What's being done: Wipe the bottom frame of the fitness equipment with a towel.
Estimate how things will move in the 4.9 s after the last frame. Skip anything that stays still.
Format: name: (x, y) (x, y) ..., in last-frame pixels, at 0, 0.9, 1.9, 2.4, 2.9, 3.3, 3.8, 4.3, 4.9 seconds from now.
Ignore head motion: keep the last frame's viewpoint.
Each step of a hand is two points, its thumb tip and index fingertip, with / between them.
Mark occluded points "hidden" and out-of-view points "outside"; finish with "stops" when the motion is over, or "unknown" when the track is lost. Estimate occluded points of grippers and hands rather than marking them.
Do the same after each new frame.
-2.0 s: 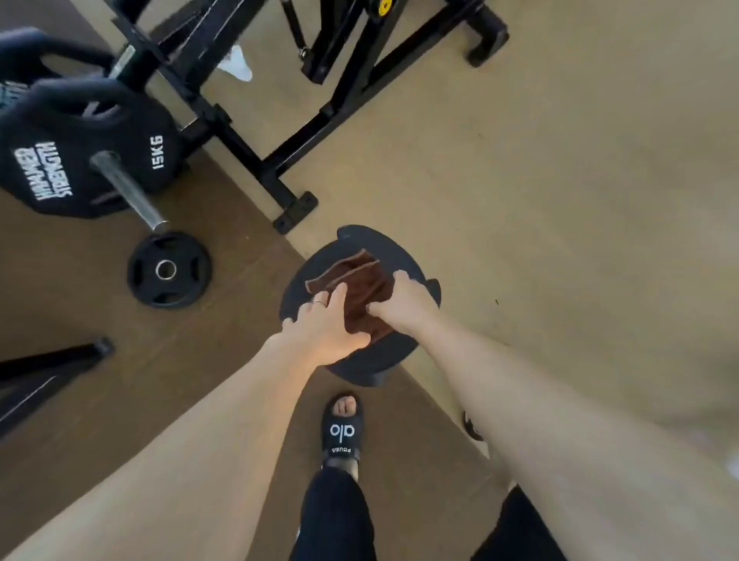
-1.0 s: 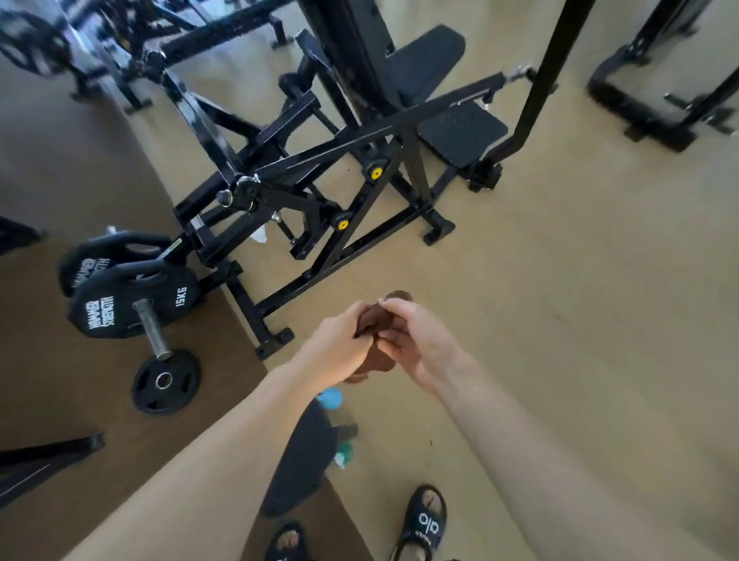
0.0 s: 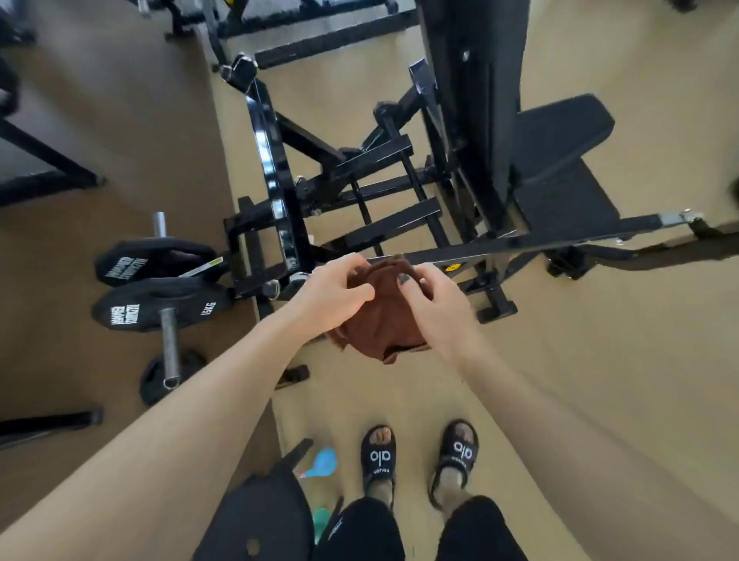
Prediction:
brown towel: (381, 315) (326, 274) (326, 276) (386, 266) (423, 260) (508, 246) (524, 243) (477, 251) (551, 239)
left hand: (375, 280)/(380, 273) (286, 256)/(296, 274) (284, 259)/(295, 278) (285, 259)/(296, 281) (399, 208)/(397, 229) (434, 221)/(433, 250) stops
right hand: (403, 271)/(398, 278) (323, 286)/(316, 248) (328, 292)/(326, 261) (387, 280)/(386, 250) (423, 274)/(420, 243) (503, 260)/(504, 232) (524, 254)/(518, 229) (483, 260)/(475, 238) (548, 251)/(547, 228)

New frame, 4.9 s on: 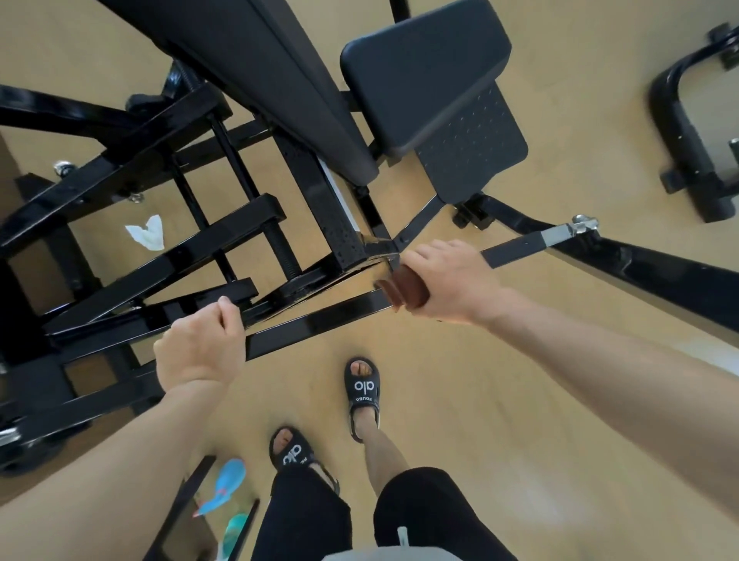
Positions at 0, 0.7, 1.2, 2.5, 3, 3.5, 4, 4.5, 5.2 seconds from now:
brown towel: (405, 287) (479, 261) (465, 269) (441, 276) (376, 298) (379, 296) (435, 273) (431, 279) outside
left hand: (217, 300)/(228, 341) (351, 276)/(340, 298) (352, 275)/(336, 322) (341, 277)/(333, 320) (339, 281)/(332, 315) (342, 284)/(332, 314) (338, 276)/(332, 317) (380, 299)/(359, 277) unknown
right hand: (401, 308)/(401, 269) (474, 280)/(485, 244) (463, 283)/(470, 242) (456, 280)/(460, 254) (386, 310)/(379, 281) (391, 315)/(387, 277) (440, 293)/(446, 256) (448, 292)/(439, 253) outside

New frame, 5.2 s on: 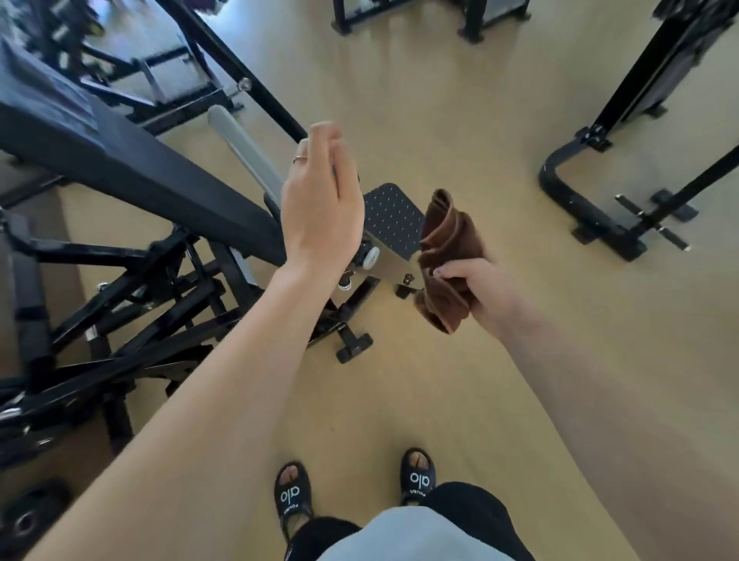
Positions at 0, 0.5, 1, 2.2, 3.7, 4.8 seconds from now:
brown towel: (448, 259) (374, 266) (386, 265) (397, 269) (391, 278) (403, 269)
left hand: (334, 141)/(342, 142) (322, 158)/(339, 165) (334, 157)/(350, 165) (333, 166)/(348, 195) (358, 168)/(358, 206) (408, 262)/(397, 256)
right hand: (435, 277)/(435, 237) (368, 196)/(339, 211) (368, 213)/(343, 206) (386, 232)/(382, 248) (376, 235)/(366, 240) (406, 255)/(400, 265)

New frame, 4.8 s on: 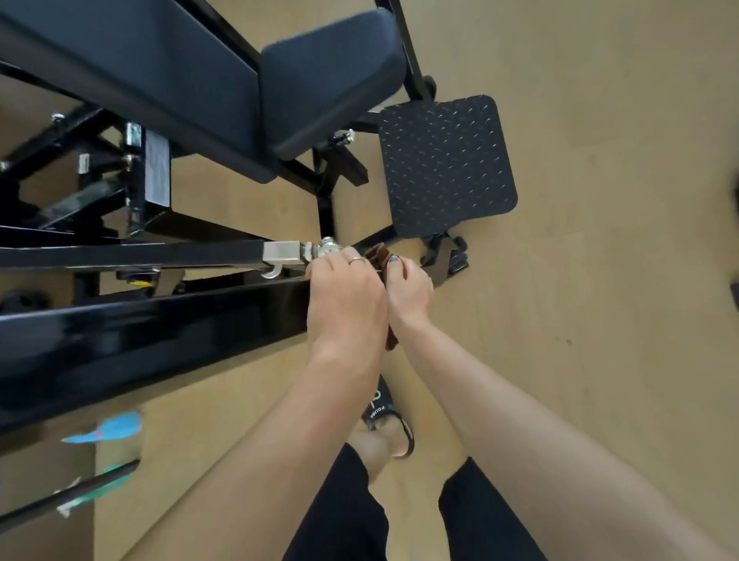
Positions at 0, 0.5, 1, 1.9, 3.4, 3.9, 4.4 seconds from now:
brown towel: (383, 278) (423, 270) (408, 298) (436, 299) (439, 281) (443, 272) (410, 306)
right hand: (396, 258)/(385, 266) (446, 273)/(425, 272) (421, 268)/(401, 276) (435, 259)/(423, 267) (435, 248)/(422, 250) (440, 245)/(433, 256) (405, 266)/(384, 277)

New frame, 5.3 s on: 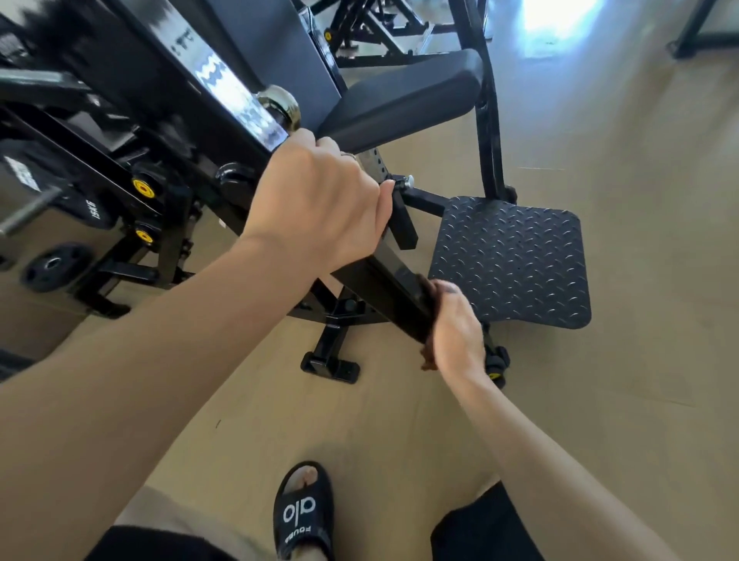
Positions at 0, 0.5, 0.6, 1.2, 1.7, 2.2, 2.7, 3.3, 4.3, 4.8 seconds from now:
brown towel: (431, 326) (371, 311) (382, 301) (385, 403) (349, 344) (383, 290) (382, 312) (378, 311) (364, 312) (330, 343)
left hand: (401, 179)/(333, 204) (393, 174)/(330, 207) (394, 176)/(328, 209) (333, 334)/(345, 314) (318, 334)/(335, 311) (332, 328)/(341, 301) (334, 332)/(340, 302) (330, 331)/(339, 303) (296, 321)/(310, 305) (298, 327)/(309, 306)
right hand: (448, 288)/(421, 281) (395, 265)/(392, 241) (402, 282)/(408, 258) (403, 370)/(403, 362) (339, 307)/(350, 302) (379, 291)/(387, 281) (382, 298)/(388, 294) (381, 299)/(385, 293) (361, 306)/(367, 294) (333, 333)/(337, 320)

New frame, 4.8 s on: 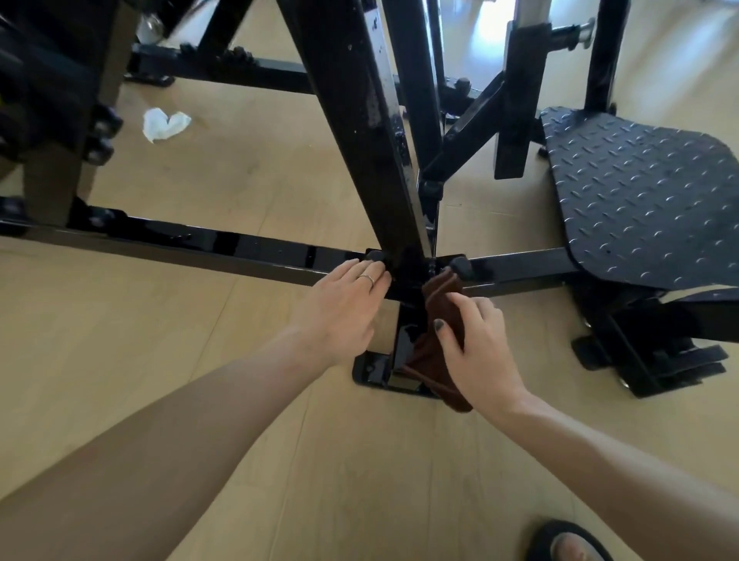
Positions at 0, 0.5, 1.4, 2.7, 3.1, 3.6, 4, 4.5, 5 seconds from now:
brown towel: (436, 341) (400, 374) (462, 238) (445, 198) (393, 197) (360, 101) (376, 136) (339, 31) outside
left hand: (367, 312)/(383, 272) (369, 316)/(388, 267) (373, 309)/(389, 276) (384, 311)/(391, 255) (372, 177)/(376, 165) (354, 137)/(364, 159) (380, 79)/(360, 72) outside/(320, 17) outside/(306, 33)
right hand: (442, 323)/(444, 298) (404, 384)/(398, 359) (473, 200)/(466, 193) (451, 165)/(438, 163) (422, 163)/(404, 141) (398, 21)/outside (403, 58)/(381, 38) (337, 32)/outside outside

